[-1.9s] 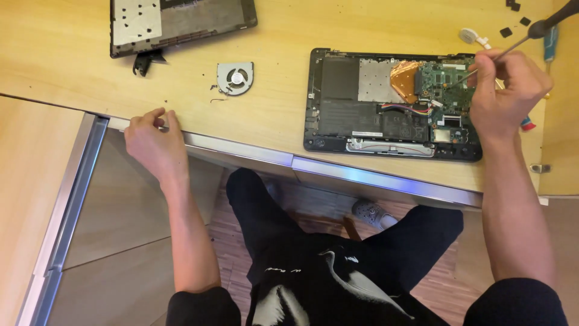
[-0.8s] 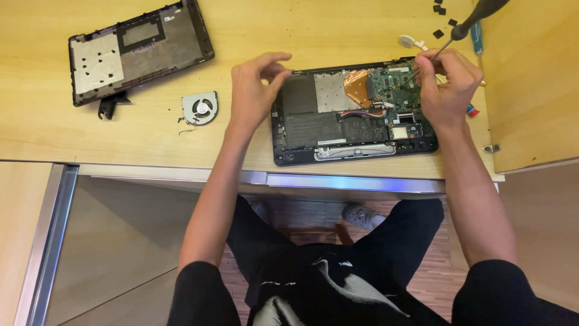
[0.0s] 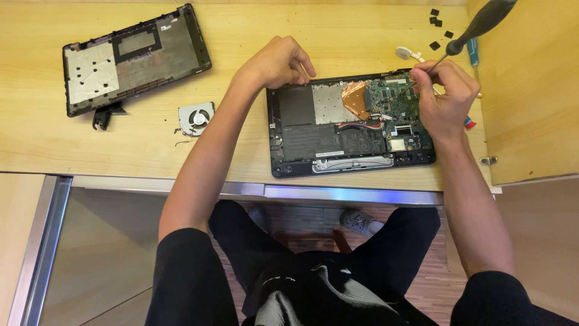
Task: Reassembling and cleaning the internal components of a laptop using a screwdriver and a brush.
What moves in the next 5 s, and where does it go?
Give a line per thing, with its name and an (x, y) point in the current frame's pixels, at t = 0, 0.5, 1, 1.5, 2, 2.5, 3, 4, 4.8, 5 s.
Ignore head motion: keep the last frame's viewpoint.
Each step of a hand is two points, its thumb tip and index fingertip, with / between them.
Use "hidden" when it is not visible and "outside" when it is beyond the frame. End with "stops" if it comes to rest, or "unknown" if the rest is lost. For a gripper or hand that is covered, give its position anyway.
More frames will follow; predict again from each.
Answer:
long black-handled screwdriver: (453, 48) (458, 46) (354, 20) (343, 28) (345, 29) (330, 27) (317, 29) (319, 33) (326, 36) (327, 38)
left hand: (293, 81)/(312, 78) (305, 84)/(313, 77) (306, 82)/(313, 72) (307, 80)/(313, 71) (304, 79)/(312, 71) (316, 81)/(314, 78) (317, 82)/(312, 77) (317, 75)/(314, 75) (319, 83)/(318, 71) (318, 76)/(315, 71)
right hand: (414, 65)/(417, 74) (394, 54)/(385, 60) (320, 46)/(317, 57) (313, 55)/(313, 66) (312, 55)/(313, 64) (302, 60)/(299, 56) (298, 64)/(295, 62) (306, 63)/(302, 59) (303, 67)/(309, 71) (300, 66)/(311, 67)

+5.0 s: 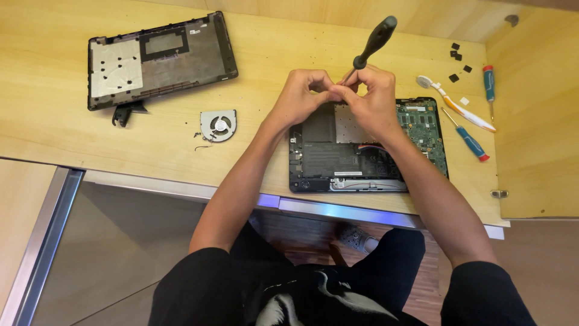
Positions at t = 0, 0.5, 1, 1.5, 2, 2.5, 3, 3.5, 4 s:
long black-handled screwdriver: (359, 62) (357, 64) (363, 71) (357, 55) (369, 59) (365, 63) (374, 66) (510, 85) (516, 85)
left hand: (345, 97)/(342, 92) (347, 98)/(341, 92) (347, 101)/(346, 97) (332, 111)/(335, 83) (186, 136)/(191, 129) (202, 132)/(202, 133) (188, 130)/(192, 129) (379, 171)/(378, 172) (401, 170)/(401, 170)
right hand: (329, 86)/(340, 88) (331, 85)/(341, 92) (328, 89)/(341, 90) (341, 80)/(344, 84) (345, 83)/(339, 88) (343, 86)/(339, 89) (347, 87)/(343, 90) (459, 75)/(452, 76) (475, 73)/(457, 76)

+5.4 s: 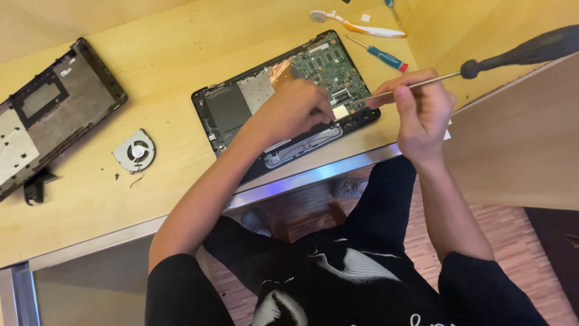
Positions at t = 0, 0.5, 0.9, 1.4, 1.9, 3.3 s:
long black-handled screwdriver: (469, 70) (413, 90) (407, 87) (386, 71) (367, 71) (358, 81)
left hand: (329, 120)/(332, 122) (333, 124)/(337, 121) (332, 124)/(338, 121) (332, 124)/(337, 120) (344, 124)/(342, 116) (345, 126)/(335, 125)
right hand: (399, 83)/(390, 87) (365, 105)/(360, 113) (364, 104)/(358, 110) (347, 100)/(347, 106) (337, 100)/(341, 109) (326, 107)/(336, 107)

